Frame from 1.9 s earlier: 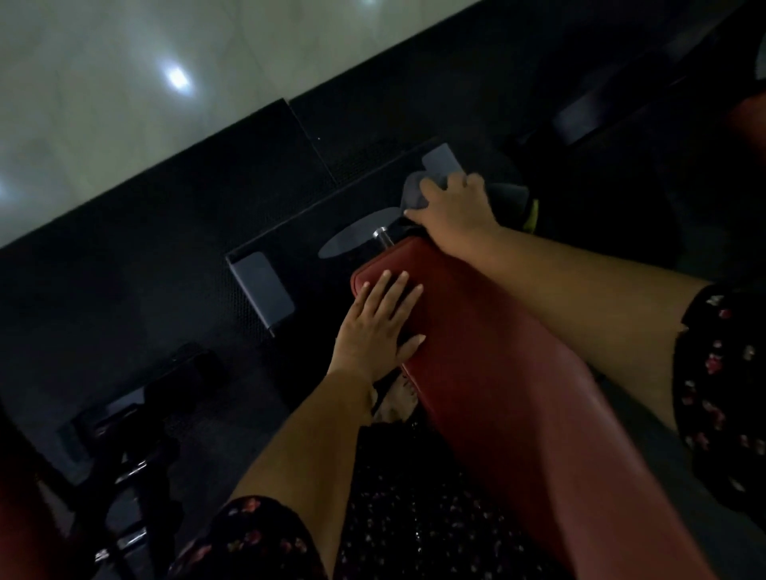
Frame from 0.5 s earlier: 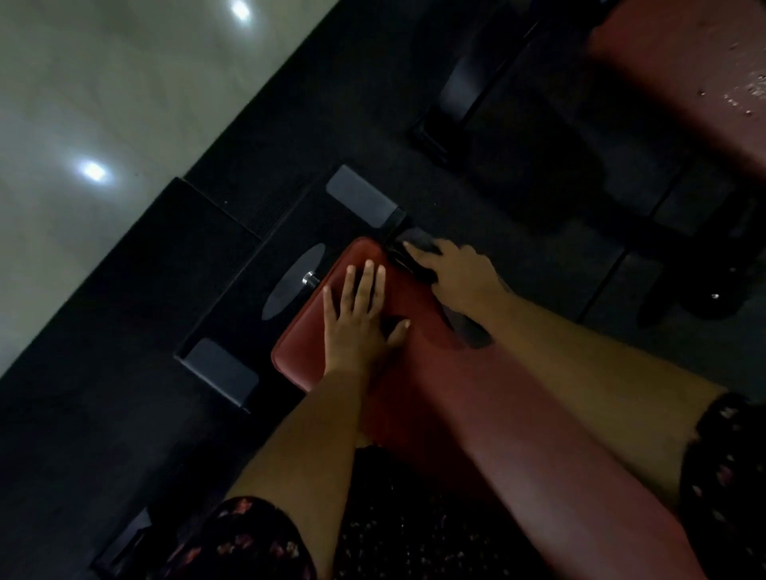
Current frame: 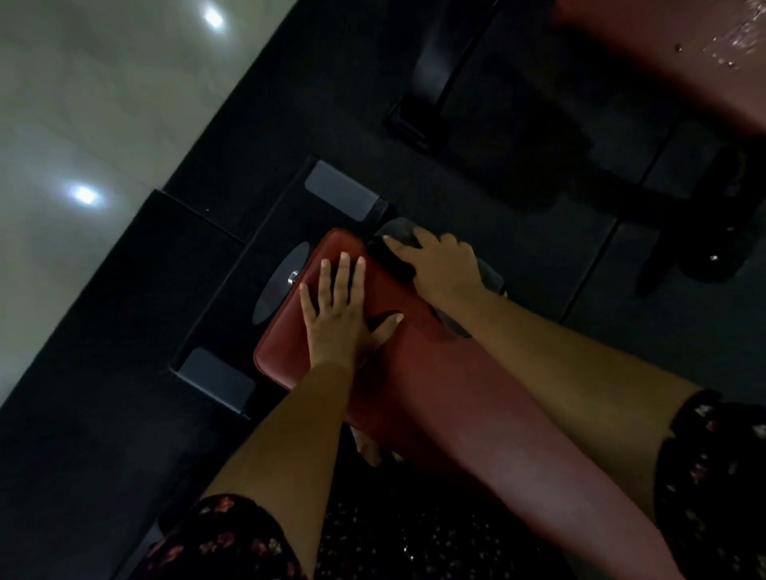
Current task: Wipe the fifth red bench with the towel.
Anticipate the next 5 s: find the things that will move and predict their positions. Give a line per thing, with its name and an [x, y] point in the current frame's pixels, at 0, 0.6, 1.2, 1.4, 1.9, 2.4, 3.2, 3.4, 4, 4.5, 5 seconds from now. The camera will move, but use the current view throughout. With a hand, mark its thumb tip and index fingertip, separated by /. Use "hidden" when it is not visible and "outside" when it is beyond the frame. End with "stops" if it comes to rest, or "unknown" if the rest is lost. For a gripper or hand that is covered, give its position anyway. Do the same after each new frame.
dark grey towel with yellow stripe: [433, 270] [450, 289] [488, 321] [555, 360] [609, 394] [654, 415] [692, 457] [697, 457] outside outside outside
left hand: [400, 311]/[354, 257] [395, 321]/[376, 274] [429, 337]/[422, 287] [447, 334]/[439, 290] [483, 347]/[474, 306] [529, 364]/[511, 320] [618, 433]/[611, 382] [645, 444]/[628, 387] [692, 492]/[688, 430] [689, 498]/[675, 438] [753, 513]/[730, 451]
right hand: [419, 266]/[390, 233] [445, 285]/[423, 253] [478, 318]/[468, 280] [516, 331]/[516, 302] [566, 365]/[565, 339] [624, 404]/[617, 364] [665, 432]/[659, 394] [688, 441]/[668, 405] outside/[753, 455] outside outside

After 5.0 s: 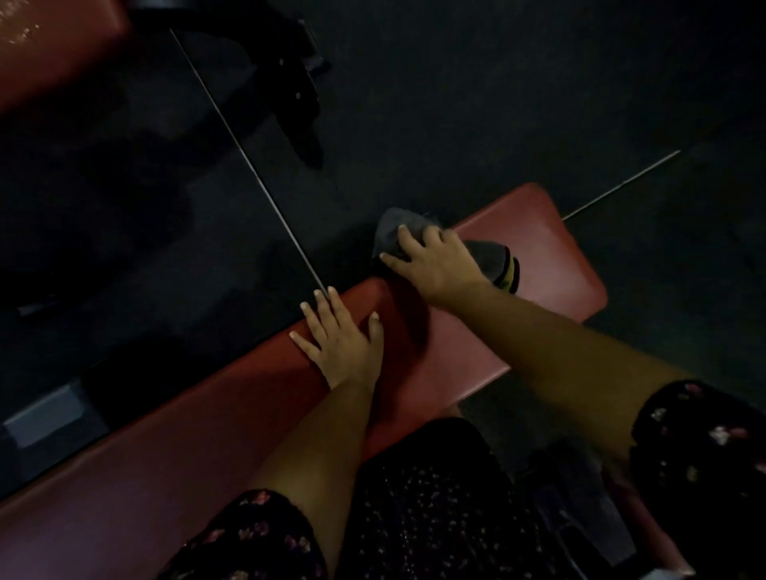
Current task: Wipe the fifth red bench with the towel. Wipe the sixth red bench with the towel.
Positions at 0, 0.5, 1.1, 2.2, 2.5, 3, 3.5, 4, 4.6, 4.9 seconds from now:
dark grey towel with yellow stripe: [443, 251] [531, 216] [632, 214] hidden hidden hidden hidden hidden outside outside
left hand: [373, 312]/[329, 289] [476, 285]/[472, 233] [529, 232]/[532, 172] outside unknown
right hand: [414, 264]/[383, 246] [506, 224]/[485, 189] [619, 213]/[628, 179] unknown

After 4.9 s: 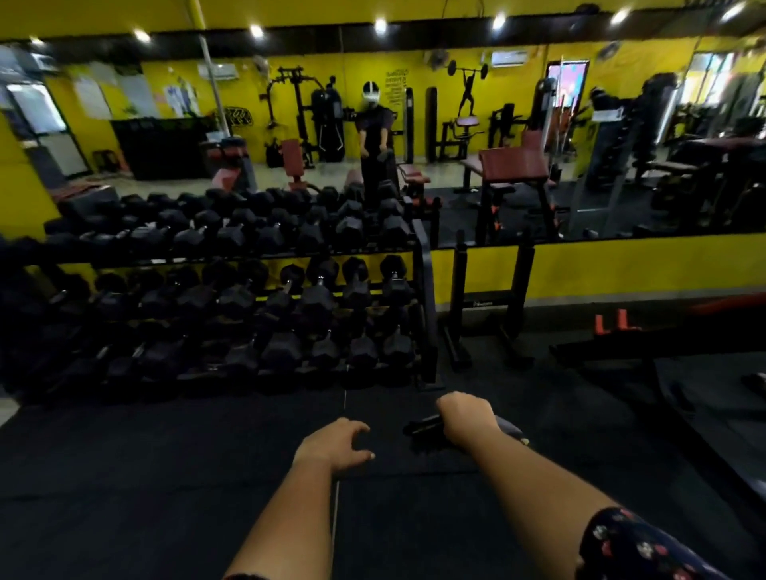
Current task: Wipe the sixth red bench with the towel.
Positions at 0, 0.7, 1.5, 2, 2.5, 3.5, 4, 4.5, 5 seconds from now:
dark grey towel with yellow stripe: [457, 432] [287, 332] [42, 418] outside outside hidden hidden hidden hidden
left hand: [374, 453]/[368, 426] [232, 370]/[222, 358] outside outside outside unknown
right hand: [456, 418]/[448, 416] [277, 327]/[273, 330] [28, 417]/[20, 422] outside outside unknown

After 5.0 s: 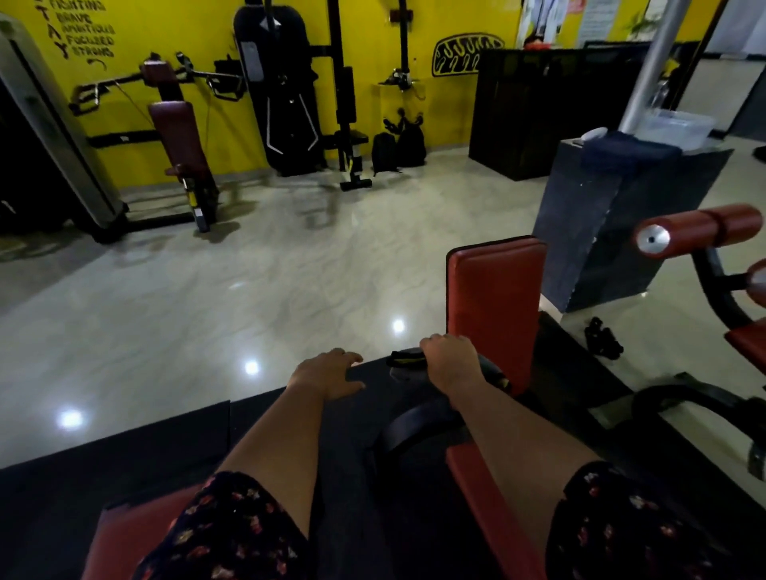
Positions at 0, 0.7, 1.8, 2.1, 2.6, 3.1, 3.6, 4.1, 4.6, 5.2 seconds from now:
dark grey towel with yellow stripe: [436, 366] [476, 246] [517, 255] [484, 265] [526, 268] [513, 284] [477, 298] [476, 296] [527, 297] [464, 312]
left hand: [363, 385]/[361, 357] [430, 278]/[426, 252] [466, 281]/[483, 243] [460, 278]/[483, 243] [469, 285]/[492, 251] [484, 267]/[497, 251] [500, 255]/[516, 251] [498, 252]/[512, 253] [500, 254]/[506, 266] [485, 279]/[497, 275]
right hand: [431, 352]/[425, 346] [478, 253]/[480, 242] [503, 269]/[515, 231] [468, 286]/[481, 252] [522, 280]/[514, 251] [504, 290]/[529, 260] [458, 319]/[479, 280] [464, 309]/[492, 278] [530, 293]/[557, 270] [451, 318]/[481, 290]

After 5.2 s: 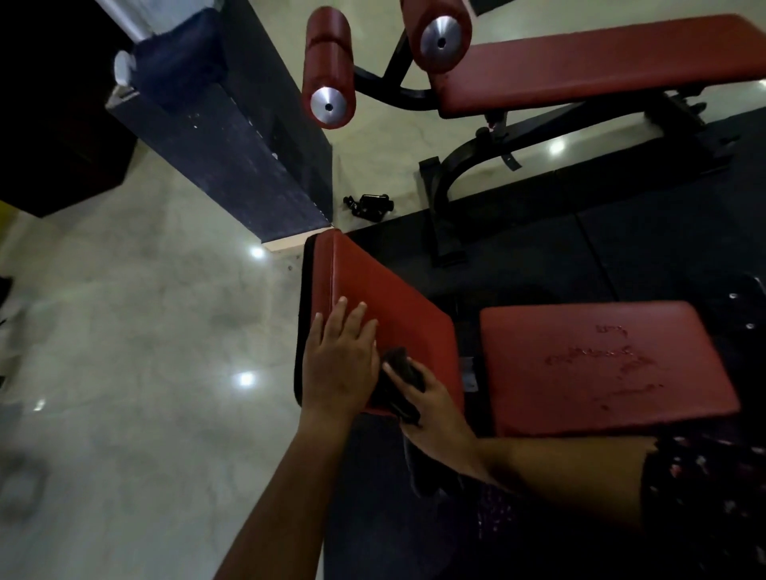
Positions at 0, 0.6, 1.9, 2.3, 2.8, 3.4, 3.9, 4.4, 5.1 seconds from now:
dark grey towel with yellow stripe: [407, 401] [403, 289] [420, 410] [421, 330] [421, 336] [434, 415] [439, 420] [431, 304] [447, 427]
left hand: [368, 347]/[366, 324] [364, 353]/[360, 323] [390, 344]/[383, 303] [391, 324]/[385, 284] [391, 324]/[389, 283] [403, 363]/[406, 317] [422, 366]/[413, 327] [408, 369]/[401, 331] [434, 342]/[435, 305]
right hand: [402, 419]/[385, 362] [398, 276]/[382, 241] [409, 405]/[410, 363] [408, 309]/[404, 278] [405, 313]/[414, 281] [432, 430]/[427, 382] [432, 434]/[434, 387] [426, 307]/[416, 272] [441, 442]/[447, 398]

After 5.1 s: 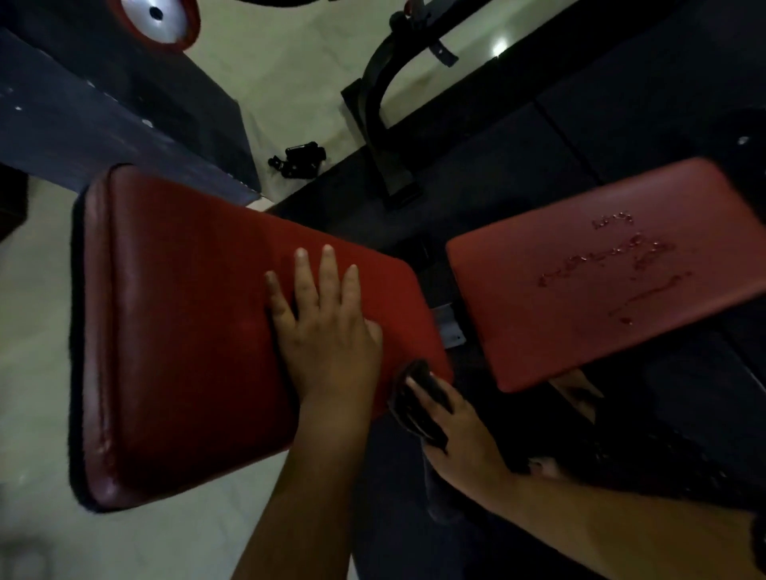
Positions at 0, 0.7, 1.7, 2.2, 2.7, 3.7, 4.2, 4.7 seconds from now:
dark grey towel with yellow stripe: [424, 416] [387, 268] [439, 328] [430, 309] [464, 386] [460, 379] [416, 399] [83, 371]
left hand: [366, 307]/[352, 249] [370, 308]/[356, 258] [385, 291]/[361, 249] [397, 287]/[374, 245] [420, 331]/[404, 288] [403, 299]/[386, 259] [274, 366]/[208, 307] [167, 461]/[60, 474]
right hand: [424, 434]/[411, 379] [383, 261]/[356, 218] [448, 344]/[424, 296] [430, 307]/[419, 274] [464, 396]/[444, 347] [460, 367]/[449, 332] [422, 407]/[397, 336] [132, 341]/outside

